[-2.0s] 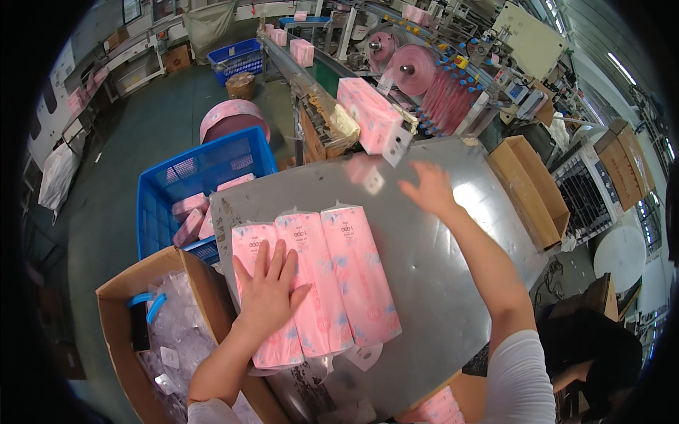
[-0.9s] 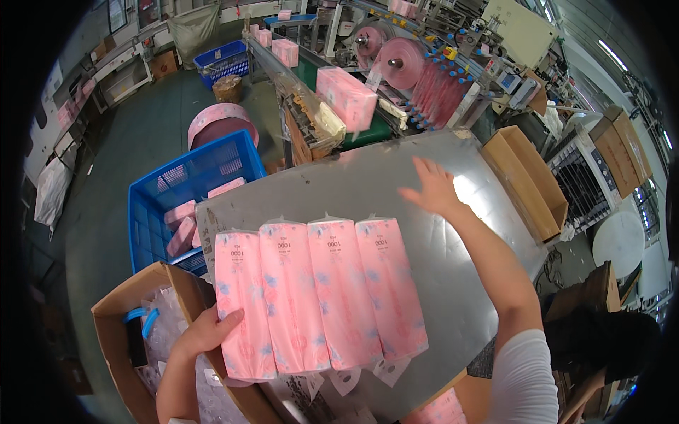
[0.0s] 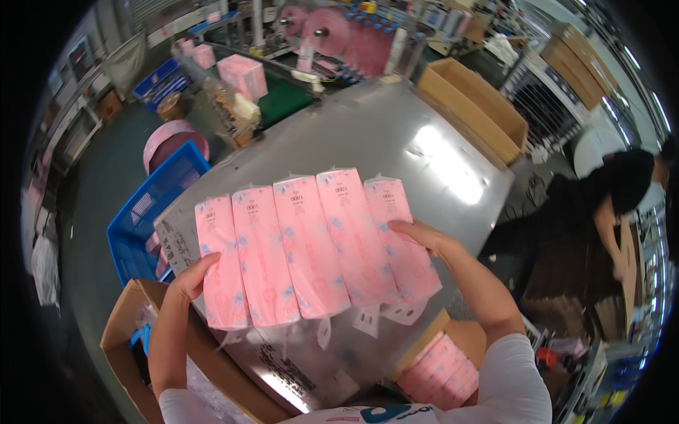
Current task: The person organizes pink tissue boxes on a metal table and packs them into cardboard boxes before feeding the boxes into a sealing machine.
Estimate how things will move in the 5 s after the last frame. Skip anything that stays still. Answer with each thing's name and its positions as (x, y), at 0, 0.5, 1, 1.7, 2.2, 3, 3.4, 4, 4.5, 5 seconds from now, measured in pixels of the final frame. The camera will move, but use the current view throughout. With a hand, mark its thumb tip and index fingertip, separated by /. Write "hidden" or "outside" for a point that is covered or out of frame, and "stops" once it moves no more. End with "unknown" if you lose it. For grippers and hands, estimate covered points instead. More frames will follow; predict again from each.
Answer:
pink tissue pack: (221, 263) (414, 301) (437, 355) (432, 363) (432, 363) hidden hidden hidden hidden hidden
pink tissue pack: (265, 257) (478, 344) (463, 376) (477, 391) (477, 391) (477, 391) (477, 391) hidden hidden hidden
pink tissue pack: (311, 247) (515, 370) (481, 391) (491, 399) (491, 399) (491, 399) (491, 399) hidden hidden hidden
pink tissue pack: (355, 237) (540, 385) (496, 403) (511, 407) (511, 407) (511, 407) (511, 407) hidden hidden hidden
pink tissue pack: (402, 240) (561, 393) (508, 411) (485, 408) (485, 408) hidden hidden hidden hidden hidden
cardboard box with red logo: (440, 366) (440, 366) (440, 366) (470, 392) (490, 403) (506, 402) (499, 402) (560, 379) (574, 393) (569, 405)
left hand: (219, 256)/(229, 256) (394, 343)/(405, 316) (434, 374)/(444, 353) (423, 377)/(421, 362) (429, 382)/(420, 361) (458, 386)/(457, 373) (458, 358)/(449, 339) (506, 357)/(507, 336) (525, 371)/(527, 354) (414, 356)/(403, 348)
right hand: (392, 227)/(389, 228) (523, 404)/(523, 388) (483, 419)/(504, 411) (499, 405)/(508, 401) (501, 412)/(498, 419) outside/(483, 416) (484, 418)/(476, 423) (531, 377)/(542, 372) (552, 382)/(554, 379) unknown

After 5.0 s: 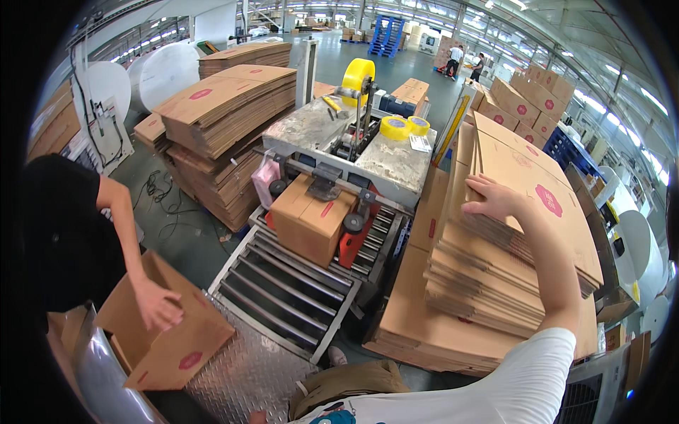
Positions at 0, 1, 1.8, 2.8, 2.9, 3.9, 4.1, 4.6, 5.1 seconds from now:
cardboard box with red logo: (536, 196) (450, 245) (241, 392) (263, 380) (269, 380) (275, 355) (271, 372) (265, 375) (249, 401)
left hand: (268, 406)/(265, 410) (237, 423)/(192, 407) (196, 422)/(191, 422) (195, 364)/(194, 365) (209, 377)/(199, 374) outside outside outside outside

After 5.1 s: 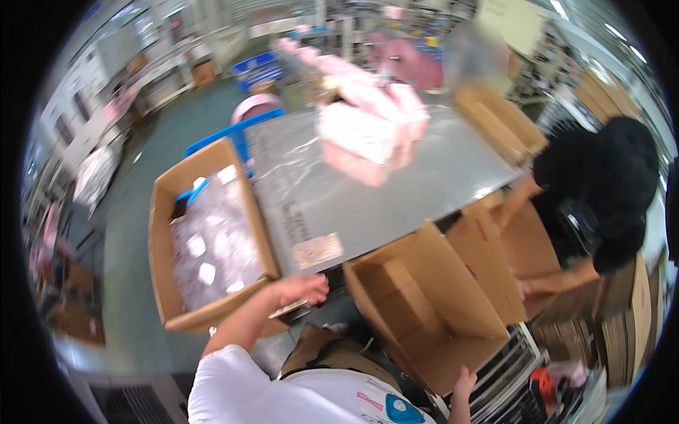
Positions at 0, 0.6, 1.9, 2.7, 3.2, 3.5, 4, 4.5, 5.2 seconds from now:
cardboard box with red logo: (422, 307) (428, 314) (416, 311) (422, 283) stops
clear plastic hooks: hidden (257, 263) (424, 298) hidden hidden hidden hidden hidden hidden
pink tissue pack: (358, 132) (358, 132) (358, 132) (358, 132) (330, 132) (327, 158) (311, 167) (304, 169) (308, 156)
pink tissue pack: hidden hidden hidden (402, 178) (402, 178) (402, 178) (347, 197) (345, 181) (357, 157)
pink tissue pack: hidden hidden hidden hidden (417, 135) (417, 135) (417, 135) (449, 276) (454, 163)
pink tissue pack: hidden hidden hidden (477, 220) (473, 184) (469, 198) (464, 195) (454, 220) (454, 220)
left hand: (314, 274)/(319, 281) (262, 260)/(252, 260) (425, 295)/(419, 297) (204, 217)/(198, 204) (331, 150)/(344, 123) (335, 155)/(332, 126) (348, 182)/(367, 183) (324, 130)/(330, 128) (375, 150)/(379, 134)
right hand: (460, 364)/(461, 360) (470, 363)/(473, 358) (453, 362)/(455, 368) (479, 191)/(487, 163) (458, 154)/(470, 133) (453, 180)/(466, 153) (451, 191)/(465, 164) (450, 302)/(450, 288) (459, 209)/(476, 187)

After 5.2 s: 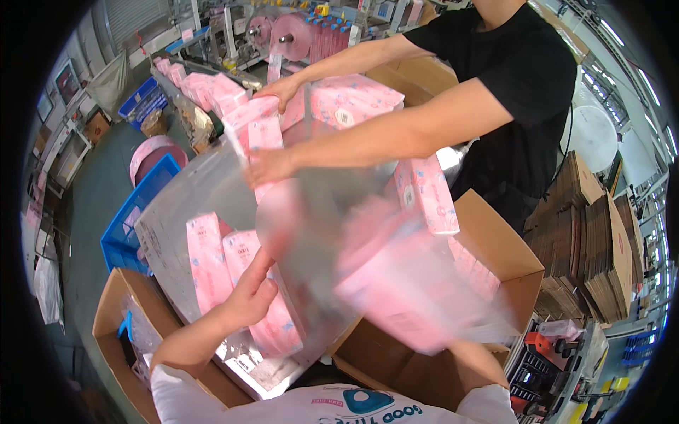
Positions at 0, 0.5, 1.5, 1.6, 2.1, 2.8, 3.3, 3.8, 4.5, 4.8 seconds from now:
pink tissue pack: (210, 265) (210, 265) (193, 328) (196, 329) (215, 277) (380, 339) (357, 355) hidden hidden hidden
pink tissue pack: (262, 294) (250, 307) (229, 318) (229, 318) (271, 293) (395, 353) (375, 368) hidden hidden hidden
pink tissue pack: (271, 175) (306, 279) (265, 302) (265, 302) (330, 297) (417, 364) (394, 375) hidden hidden hidden
pink tissue pack: (408, 276) (346, 243) (304, 281) (304, 281) (391, 294) (437, 373) (414, 383) hidden hidden hidden
pink tissue pack: (228, 95) (228, 95) (266, 175) (299, 220) (440, 313) (470, 377) (438, 365) hidden hidden hidden
pink tissue pack: hidden hidden hidden hidden hidden (294, 184) (294, 184) (276, 189) (143, 266) (139, 269)
pink tissue pack: hidden hidden hidden hidden hidden hidden (243, 134) (243, 128) (165, 247) (156, 253)
pink tissue pack: hidden hidden hidden hidden hidden hidden hidden (206, 104) (222, 145) (169, 238)
pink tissue pack: hidden hidden hidden hidden hidden hidden hidden (154, 104) (154, 104) (177, 142)
left hand: (282, 287)/(277, 238) (298, 317)/(291, 276) (202, 355)/(196, 328) (201, 346)/(202, 331) (218, 290)/(227, 277) (377, 364)/(388, 336) (396, 353)/(402, 344) (274, 131)/(265, 123) (187, 285)/(167, 271) (183, 285)/(163, 274)
right hand: (421, 299)/(438, 260) (355, 270)/(379, 227) (312, 213)/(315, 166) (336, 253)/(339, 206) (445, 300)/(437, 292) (436, 390)/(465, 376) (404, 358)/(421, 349) (304, 216)/(297, 176) (246, 160)/(261, 126) (206, 194)/(203, 166)

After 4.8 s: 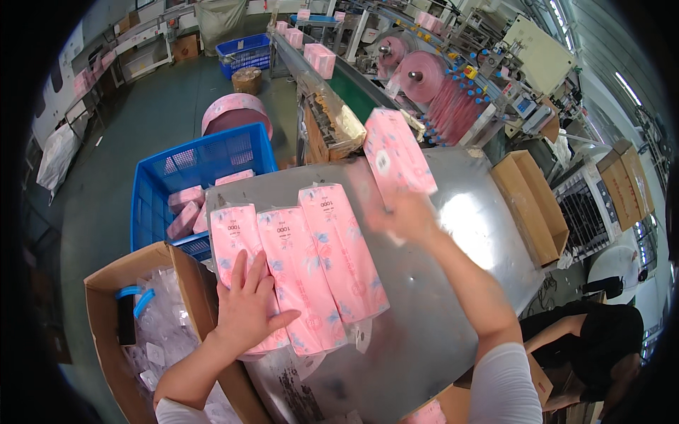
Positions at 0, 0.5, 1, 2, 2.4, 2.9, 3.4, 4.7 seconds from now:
cardboard box with red logo: (440, 408) (440, 408) (440, 408) (440, 408) (440, 408) (440, 408) outside outside
pink tissue pack: (246, 276) (246, 272) (244, 285) (443, 345) (416, 411) (424, 423) outside hidden
pink tissue pack: (300, 280) (298, 285) (298, 285) (479, 384) outside outside outside hidden
pink tissue pack: (344, 252) (344, 252) (344, 252) (495, 403) outside outside outside hidden
pink tissue pack: (399, 159) (390, 273) (394, 286) (518, 423) outside outside outside hidden
pink tissue pack: (319, 60) (319, 60) (387, 134) outside outside outside outside hidden
left hand: (294, 316)/(266, 285) (280, 308)/(263, 276) (239, 287)/(236, 271) (402, 368)/(408, 351) outside/(415, 414) outside/(439, 412) outside/(414, 422) outside/(492, 420)
right hand: (378, 230)/(377, 190) (378, 303)/(403, 256) (399, 153)/(416, 121) outside outside outside outside outside

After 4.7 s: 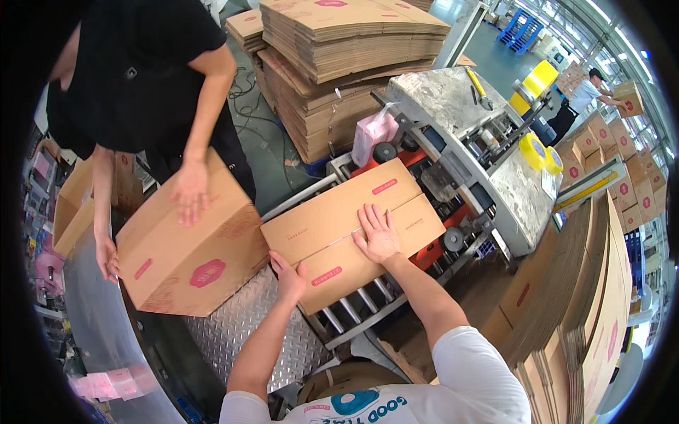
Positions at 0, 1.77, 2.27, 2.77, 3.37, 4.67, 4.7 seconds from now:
cardboard box with red logo: (352, 235) (338, 403) hidden hidden hidden hidden hidden
cardboard box with red logo: (605, 307) (316, 365) (272, 371) (256, 360) (292, 331) (271, 308) (272, 304)
left hand: (304, 267)/(271, 257) outside/(152, 423) outside (179, 403)/(167, 385) (216, 347)/(198, 337) (197, 394)/(205, 392) (200, 397)/(207, 393)

